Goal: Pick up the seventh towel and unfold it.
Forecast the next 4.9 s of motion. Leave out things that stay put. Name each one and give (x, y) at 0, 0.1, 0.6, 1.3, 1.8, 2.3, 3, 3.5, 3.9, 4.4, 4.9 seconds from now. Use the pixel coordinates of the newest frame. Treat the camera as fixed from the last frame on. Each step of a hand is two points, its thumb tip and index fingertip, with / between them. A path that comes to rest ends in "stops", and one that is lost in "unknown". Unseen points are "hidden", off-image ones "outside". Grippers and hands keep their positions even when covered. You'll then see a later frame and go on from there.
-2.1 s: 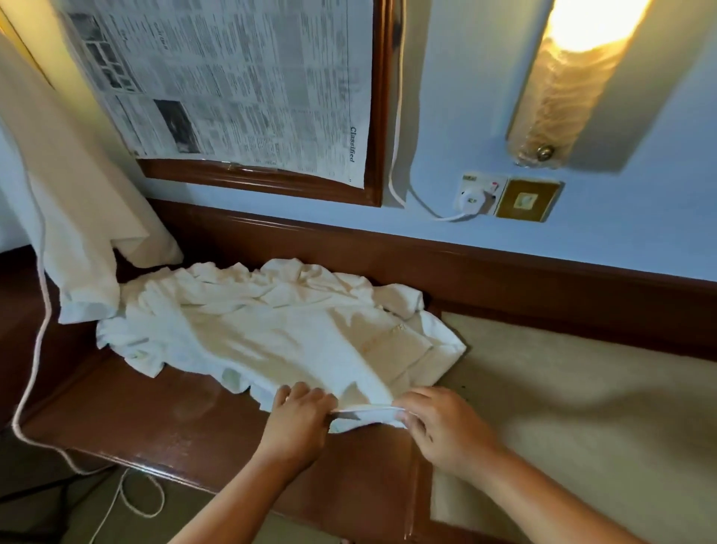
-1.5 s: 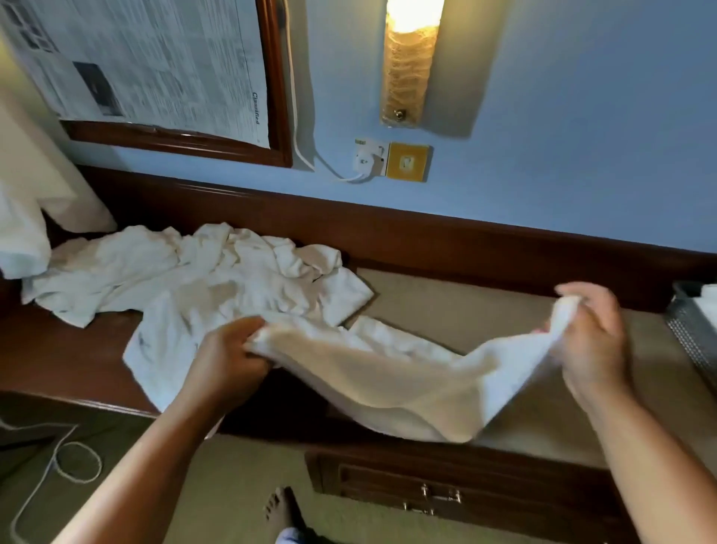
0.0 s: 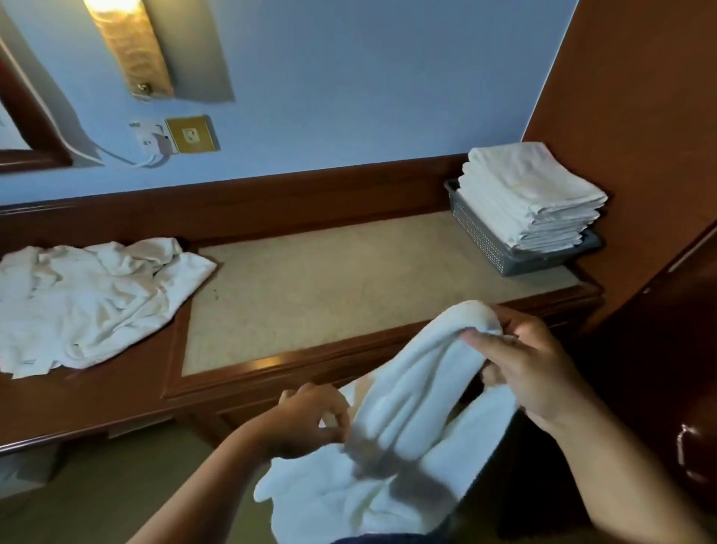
white towel: (398, 437) (437, 425) (516, 383) (517, 365) (455, 442) (496, 432) (552, 428) (546, 427) (556, 420) (544, 420) (460, 387)
left hand: (349, 431)/(346, 436) (374, 429)/(368, 433) (461, 344)/(455, 348) (354, 319)/(364, 328) (402, 313)/(412, 323) (465, 333)/(464, 340) (535, 339)/(516, 333) (530, 345)/(510, 339) (538, 363)/(528, 349) (528, 338)/(522, 343) (367, 437)/(357, 444)
right hand: (456, 338)/(460, 337) (514, 314)/(517, 321) (515, 297)/(517, 304) (578, 277)/(596, 282) (563, 349)/(563, 342) (518, 366)/(521, 359) (540, 345)/(538, 334) (540, 348)/(549, 340) (550, 330)/(559, 330) (540, 299)/(534, 292) (540, 250)/(534, 246)

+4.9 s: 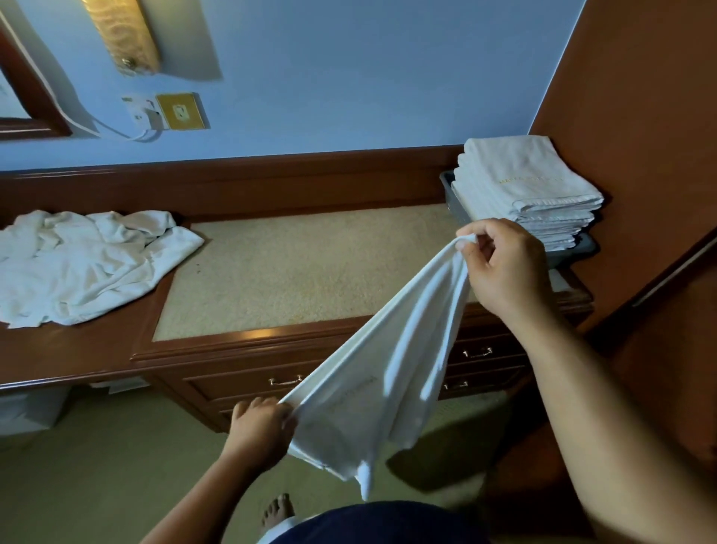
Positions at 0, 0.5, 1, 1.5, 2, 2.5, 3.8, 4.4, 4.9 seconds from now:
white towel: (381, 376) (325, 393) (323, 414) (332, 463) (380, 433) (390, 424) (400, 435) (380, 436) (330, 412)
left hand: (297, 415)/(290, 420) (145, 428)/(145, 431) (245, 390)/(256, 364) (335, 353)/(346, 338) (368, 355)/(366, 366) (383, 361)/(378, 392) (385, 376)/(384, 394) (362, 409)/(351, 431) (167, 478)/(166, 489)
right hand: (466, 243)/(462, 238) (498, 289)/(494, 289) (441, 332)/(434, 330) (329, 429)/(351, 374) (410, 350)/(383, 356) (425, 374)/(409, 372) (416, 360)/(421, 329) (427, 323)/(423, 322) (475, 261)/(475, 257)

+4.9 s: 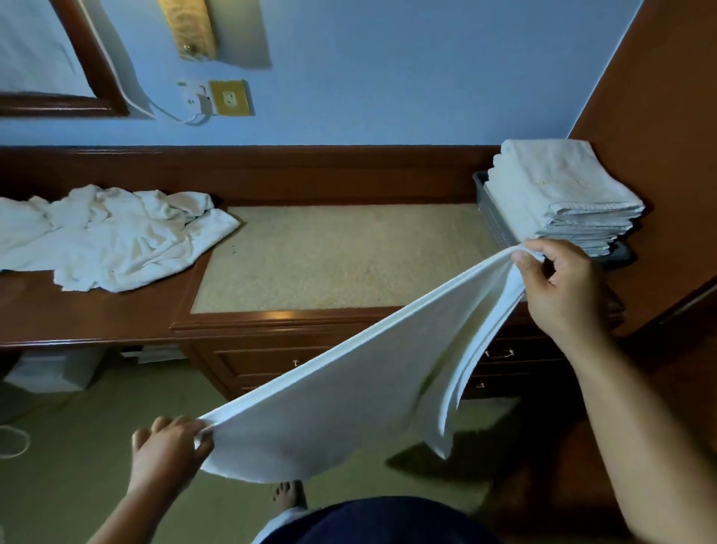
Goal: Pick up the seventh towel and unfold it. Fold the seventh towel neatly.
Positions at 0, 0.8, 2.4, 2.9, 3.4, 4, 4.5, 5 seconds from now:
white towel: (364, 387) (337, 386) (344, 279) (342, 277) (340, 275) (346, 246) (353, 252) (343, 244)
left hand: (205, 436)/(204, 446) (161, 379)/(154, 388) unknown
right hand: (519, 252)/(518, 249) (522, 306)/(523, 305) (432, 204)/(435, 207) unknown

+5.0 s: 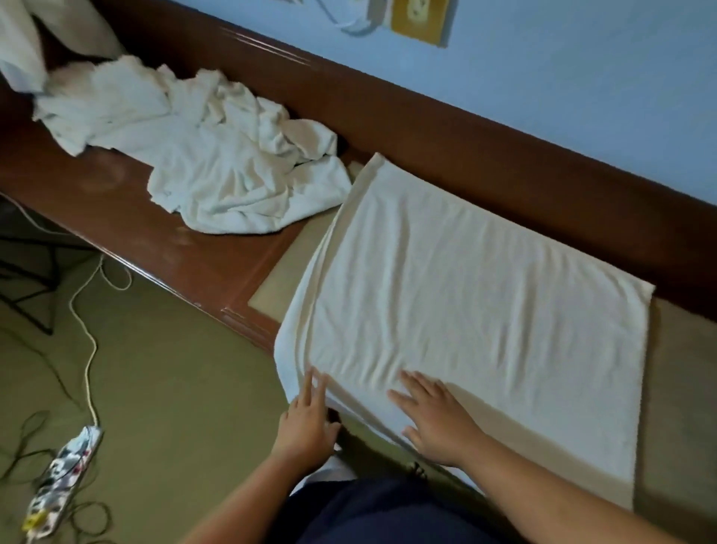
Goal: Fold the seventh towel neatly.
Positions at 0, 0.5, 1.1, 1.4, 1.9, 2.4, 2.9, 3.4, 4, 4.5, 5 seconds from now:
white towel: (470, 325) (431, 290) (390, 279) (395, 268) (400, 282) (404, 279) (412, 288) (469, 338) (500, 346) (489, 391) (484, 402)
left hand: (338, 418)/(322, 370) (299, 359)/(271, 348) (259, 336)/(244, 338) (280, 345)/(278, 330) (313, 302)/(298, 276) (312, 288)/(295, 265) (278, 321)/(271, 312) (344, 412)/(352, 399) (359, 415)/(328, 398) (333, 472)/(322, 482) (322, 492)/(318, 479)
right hand: (402, 420)/(389, 382) (321, 348)/(304, 323) (279, 334)/(255, 309) (304, 316)/(293, 291) (338, 232)/(343, 209) (371, 197)/(358, 179) (362, 215)/(351, 217) (488, 231)/(473, 226) (474, 413)/(476, 412) (395, 477)/(399, 478) (400, 526)/(400, 529)

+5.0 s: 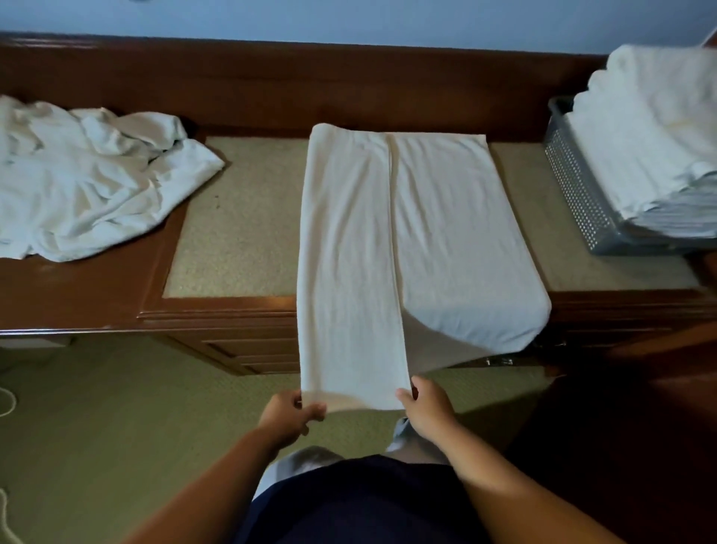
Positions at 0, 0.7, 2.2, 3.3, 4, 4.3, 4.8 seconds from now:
white towel: (409, 258) (417, 219) (400, 213) (420, 229) (375, 233) (363, 238) (363, 222)
left hand: (321, 408)/(314, 405) (351, 289)/(326, 261) (341, 162)/(322, 140) (388, 279)/(377, 263) (293, 304)/(288, 281) (276, 317)/(272, 292) (348, 297)/(350, 289)
right hand: (398, 391)/(401, 395) (382, 294)/(380, 257) (410, 170)/(419, 161) (512, 301)/(529, 299) (371, 302)/(378, 281) (334, 353)/(333, 315) (403, 285)/(391, 263)

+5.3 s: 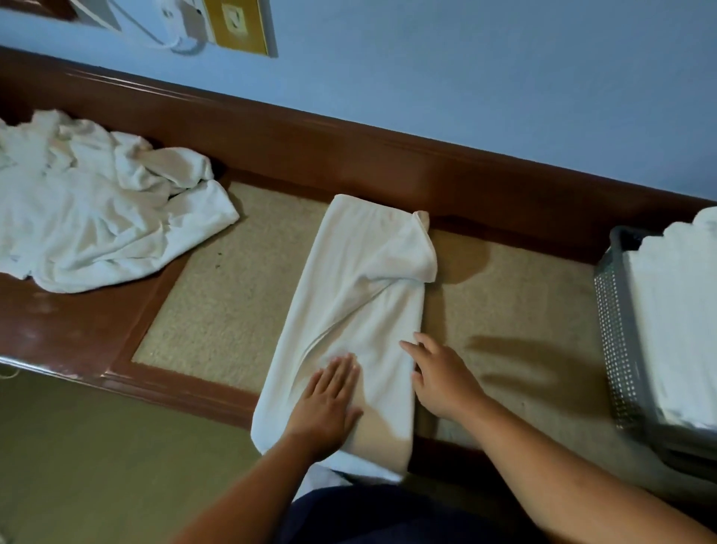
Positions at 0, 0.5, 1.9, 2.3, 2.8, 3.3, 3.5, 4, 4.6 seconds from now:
white towel: (353, 331) (366, 314) (362, 324) (360, 329) (351, 339) (350, 339) (349, 340) (355, 332) (360, 320)
left hand: (360, 404)/(355, 361) (372, 262)/(361, 241) (349, 257)/(330, 267) (312, 425)/(291, 438) (281, 442)/(266, 458) (236, 450)/(240, 454) (256, 433)/(259, 426) (312, 349)/(294, 355) (350, 249)/(325, 255)
right hand: (415, 369)/(404, 338) (418, 330)/(412, 304) (418, 274)/(423, 275) (400, 430)/(405, 426) (372, 475)/(381, 481) (365, 521)/(381, 519) (369, 500)/(378, 486) (387, 427)/(392, 409) (411, 335)/(408, 319)

